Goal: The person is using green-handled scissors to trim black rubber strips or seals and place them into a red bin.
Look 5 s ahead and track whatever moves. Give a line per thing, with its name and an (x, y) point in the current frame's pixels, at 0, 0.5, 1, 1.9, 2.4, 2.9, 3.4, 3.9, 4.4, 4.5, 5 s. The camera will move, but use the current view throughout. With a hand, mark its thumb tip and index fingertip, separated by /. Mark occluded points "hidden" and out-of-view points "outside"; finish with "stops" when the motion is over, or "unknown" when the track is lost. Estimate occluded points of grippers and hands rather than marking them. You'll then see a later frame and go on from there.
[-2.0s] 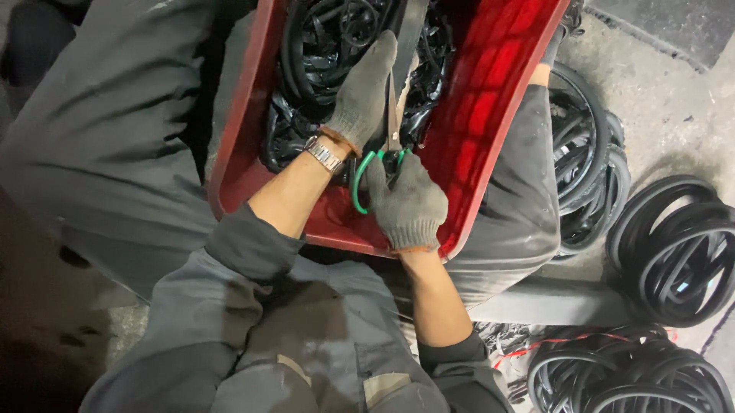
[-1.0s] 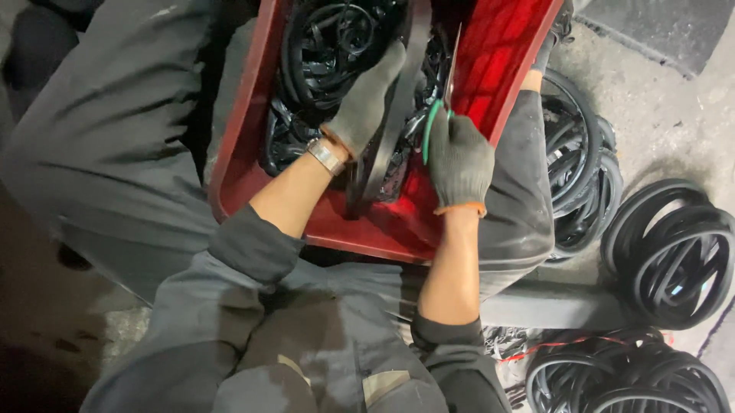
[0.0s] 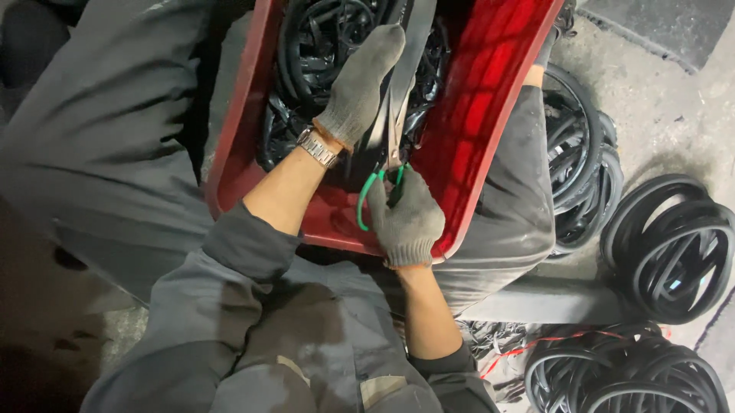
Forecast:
green-handled scissors: (392, 158) (395, 134) (439, 126) (442, 189) (467, 178) (508, 246) (558, 202) outside (562, 311) (546, 291) (543, 212)
smooth black rubber ring: (400, 75) (408, 53) (389, 81) (544, 116) (570, 54) (461, 139) (492, 174) (683, 292) stops
black rubber ring with ragged edges: (558, 135) (558, 135) (558, 135) (558, 135) (558, 135) (558, 135) (558, 135) (558, 135) (558, 135) (558, 135) (526, 152)
left hand: (393, 38)/(411, 38) (392, 50)/(403, 49) (389, 34)/(417, 49) (523, 235)/(484, 179) (470, 141)/(499, 96) (474, 123)/(555, 97) (477, 237)/(525, 207) (387, 173)/(393, 151) (372, 186)/(375, 169) (381, 194)/(384, 178) (371, 207)/(368, 195)
right hand: (374, 179)/(392, 181) (374, 153)/(395, 159) (432, 139)/(431, 150) (442, 181)/(427, 185) (459, 188)/(435, 186) (492, 257)/(459, 244) (523, 200)/(515, 180) outside (550, 293)/(539, 292) (536, 274)/(524, 273) (531, 206)/(524, 215)

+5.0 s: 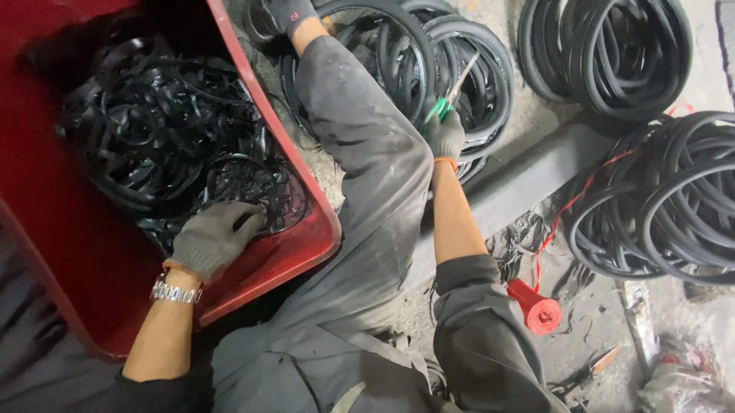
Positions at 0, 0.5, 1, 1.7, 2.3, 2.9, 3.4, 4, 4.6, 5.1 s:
green-handled scissors: (449, 99) (444, 55) (504, 37) (611, 194) (570, 180) (500, 156) (364, 132) (329, 154) (245, 179) (212, 92)
black rubber ring with ragged edges: (362, 69) (354, 53) (385, 41) (427, 132) (472, 175) (73, 247) (70, 269) (93, 318) (69, 273) (36, 263)
left hand: (258, 219)/(257, 211) (261, 216)/(257, 210) (259, 215)/(253, 213) (253, 218)/(245, 217) (263, 221)/(252, 219) (346, 253)/(340, 258) (277, 275)/(272, 280) (149, 243)/(124, 211) (100, 223)/(57, 205) (222, 253)/(202, 222)
right hand: (433, 103)/(440, 114) (421, 72)/(442, 73) (459, 62)/(496, 53) (557, 171)/(596, 169) (521, 181)/(558, 160) (360, 184)/(386, 130) (310, 190)/(325, 121) (314, 222)/(301, 150) (229, 236)/(203, 127) (189, 140)/(204, 115)

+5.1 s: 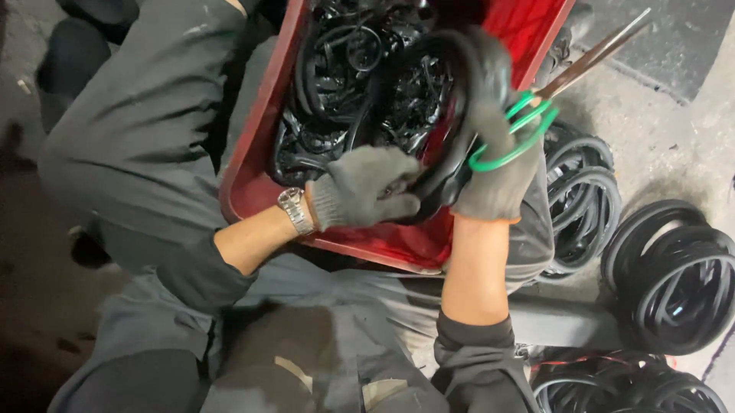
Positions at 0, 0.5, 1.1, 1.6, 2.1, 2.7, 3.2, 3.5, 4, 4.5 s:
green-handled scissors: (540, 99) (456, 156) (424, 179) (434, 168) (419, 160) (431, 172) (422, 175) (428, 195) (432, 196) (437, 179)
black rubber ring with ragged edges: (431, 124) (398, 112) (383, 136) (387, 133) (383, 134) (399, 135) (386, 139) (388, 140) (391, 159) (390, 171)
left hand: (417, 200)/(416, 165) (406, 126)/(428, 120) (391, 122)/(369, 138) (388, 199)/(360, 189) (369, 127)/(359, 147) (413, 154)/(378, 149) (401, 150)/(371, 155) (357, 47)/(353, 45) (420, 166)/(421, 147) (450, 154)/(401, 134)
right hand: (487, 111)/(499, 102) (424, 179)/(422, 160) (396, 192)/(389, 177) (401, 180)/(397, 167) (396, 169)/(390, 165) (408, 182)/(401, 182) (388, 192)/(394, 177) (395, 214)/(400, 189) (395, 221)/(404, 195) (407, 201)/(402, 176)

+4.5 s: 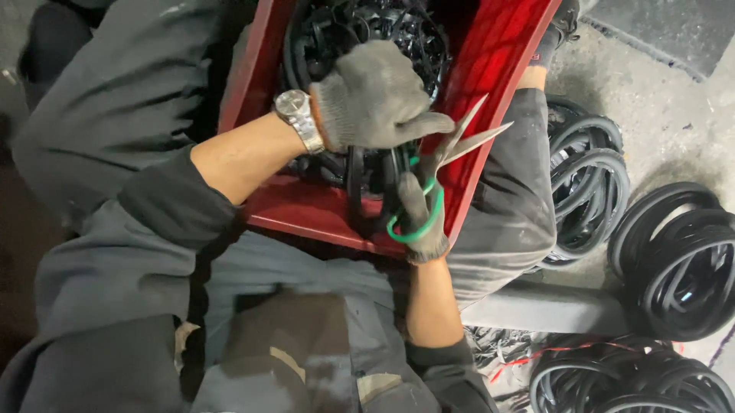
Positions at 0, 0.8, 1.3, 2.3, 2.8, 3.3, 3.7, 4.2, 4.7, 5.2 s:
green-handled scissors: (432, 163) (475, 218) (472, 216) (489, 245) (551, 301) (562, 270) (540, 260) (504, 177) (663, 115) (546, 50)
black rubber ring with ragged edges: (381, 155) (395, 162) (389, 165) (416, 165) (451, 183) (463, 172) (437, 161) (403, 128) (499, 142) (409, 91)
left hand: (445, 136)/(392, 115) (419, 30)/(420, 30) (429, 39)/(385, 51) unknown
right hand: (401, 187)/(395, 161) (436, 243)/(447, 208) (437, 238)/(445, 199) (457, 263)/(454, 238) (472, 260)/(470, 226) (484, 263)/(480, 218) (503, 270)/(496, 214) (481, 190)/(474, 158) (656, 113)/(622, 116) (502, 63)/(491, 83)

